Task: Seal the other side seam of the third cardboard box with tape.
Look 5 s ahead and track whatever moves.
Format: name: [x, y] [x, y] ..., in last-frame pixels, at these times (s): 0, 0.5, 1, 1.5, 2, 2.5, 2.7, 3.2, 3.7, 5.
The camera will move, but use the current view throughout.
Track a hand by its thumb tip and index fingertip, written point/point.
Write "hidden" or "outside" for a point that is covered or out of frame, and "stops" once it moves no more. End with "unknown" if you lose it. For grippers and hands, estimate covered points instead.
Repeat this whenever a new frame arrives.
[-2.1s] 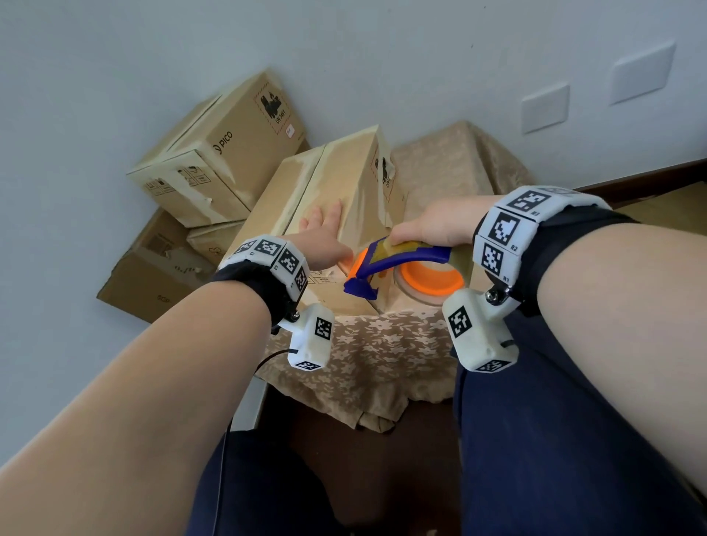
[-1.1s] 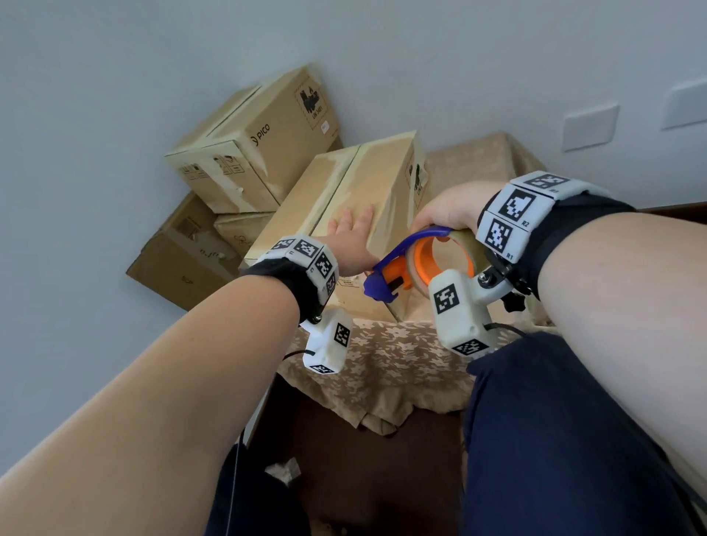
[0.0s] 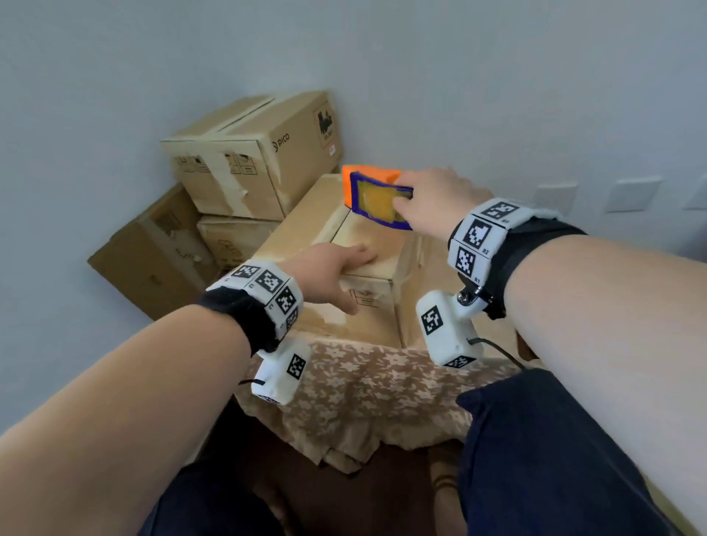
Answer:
orange and blue tape dispenser: [381, 197] [351, 215] [368, 222] stops
cardboard box with torn tape marks: [342, 260] [342, 260] [346, 252] [348, 253] [349, 254] [349, 254] [348, 254] [365, 253] [365, 255] [396, 253]
left hand: [356, 307]/[372, 248] [354, 282]/[360, 257] [346, 289]/[363, 255] [347, 284]/[363, 256] [346, 285]/[362, 259] [348, 283]/[365, 256] [351, 282]/[367, 264] [408, 277]/[401, 280] [289, 258]/[300, 248] [335, 301]/[340, 255]
right hand: [402, 197]/[390, 203] [384, 211]/[369, 211] [407, 301]/[395, 270] [386, 303]/[393, 269] [374, 298]/[393, 273] [371, 287]/[387, 268] [370, 282]/[385, 265] [446, 257]/[454, 263] [408, 272]/[401, 266] [332, 279]/[360, 283]

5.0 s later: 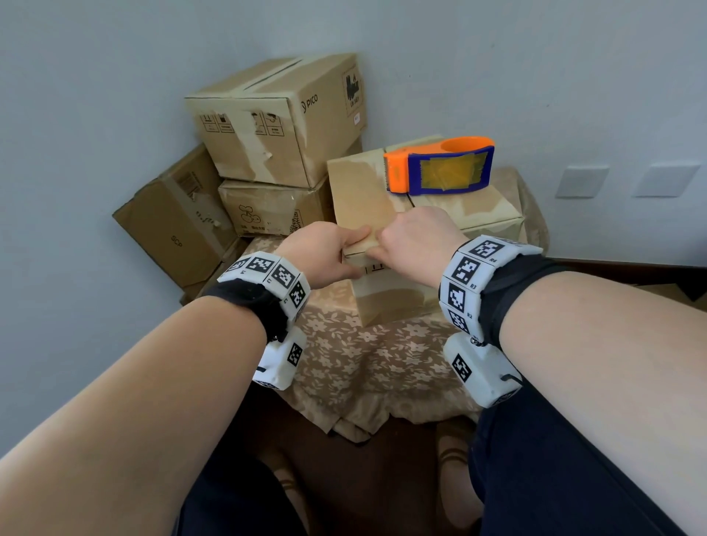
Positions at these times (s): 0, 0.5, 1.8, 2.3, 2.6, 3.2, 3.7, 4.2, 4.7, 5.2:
cardboard box with torn tape marks: [420, 227] [417, 229] [405, 231] [408, 233] [405, 232] [405, 235] [403, 237] stops
left hand: [364, 265]/[370, 219] [370, 252]/[375, 224] [401, 243]/[395, 210] [404, 256]/[395, 209] [404, 262]/[390, 211] [372, 261]/[366, 219] [335, 273]/[338, 221] [368, 269]/[357, 238] [428, 252]/[413, 230] [427, 259]/[405, 235]
right hand: [365, 240]/[393, 246] [362, 249]/[392, 245] [406, 236]/[394, 230] [406, 241]/[396, 227] [403, 238]/[395, 225] [405, 239]/[397, 226] [405, 234]/[406, 234] [454, 226]/[479, 240] [445, 232]/[472, 243] [434, 253]/[466, 246]

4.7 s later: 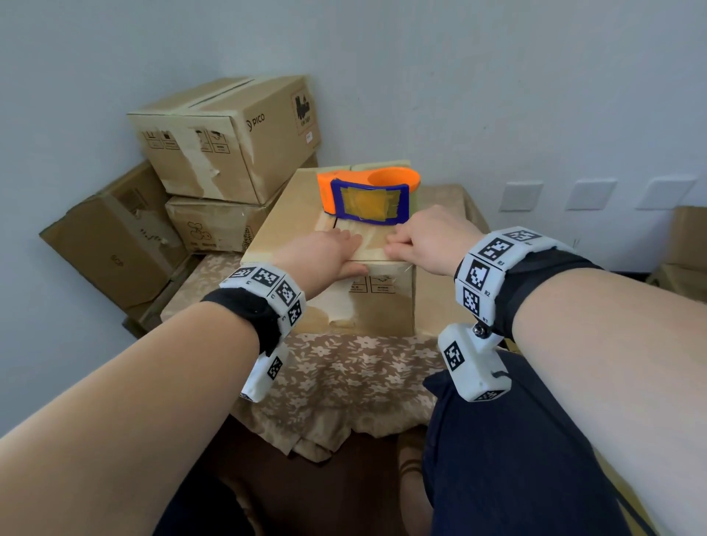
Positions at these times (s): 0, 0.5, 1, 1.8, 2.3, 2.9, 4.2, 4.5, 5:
left hand: [367, 265]/[355, 243] [367, 271]/[348, 249] [371, 271]/[345, 251] [382, 268]/[339, 258] [377, 272]/[342, 258] [362, 281]/[348, 254] [294, 275]/[285, 241] [308, 272]/[277, 271] [288, 284]/[319, 247]
right hand: [382, 245]/[409, 255] [372, 265]/[404, 258] [382, 280]/[390, 254] [385, 279]/[396, 257] [388, 281]/[398, 258] [391, 284]/[400, 259] [363, 263]/[393, 263] [367, 259]/[388, 265] [362, 264]/[325, 246]

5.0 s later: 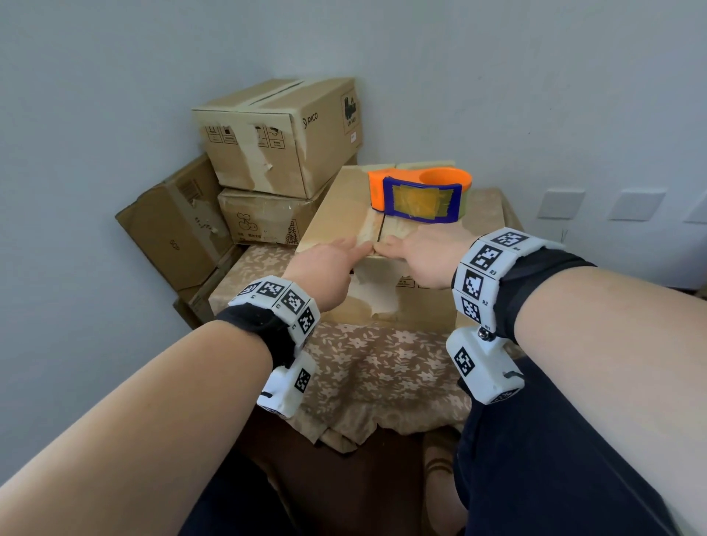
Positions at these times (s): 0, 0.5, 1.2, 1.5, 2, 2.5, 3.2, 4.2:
orange and blue tape dispenser: [420, 193] [420, 193] [420, 193] [420, 193] [414, 189] [410, 180] [455, 177] [405, 203]
cardboard box with torn tape marks: [382, 245] [383, 247] [384, 244] [384, 244] [383, 246] [386, 241] [399, 202] [408, 175]
left hand: [338, 273]/[369, 240] [313, 278]/[330, 242] [296, 247]/[309, 238] [291, 256]/[315, 232] [303, 245]/[311, 235] [364, 205]/[374, 163] [370, 219]/[341, 207] [365, 206]/[362, 184]
right hand: [413, 258]/[376, 239] [443, 257]/[430, 268] [454, 252]/[450, 248] [453, 251]/[437, 241] [417, 198]/[439, 203] [434, 180]/[427, 177] [468, 175]/[472, 169] [419, 203]/[421, 198]

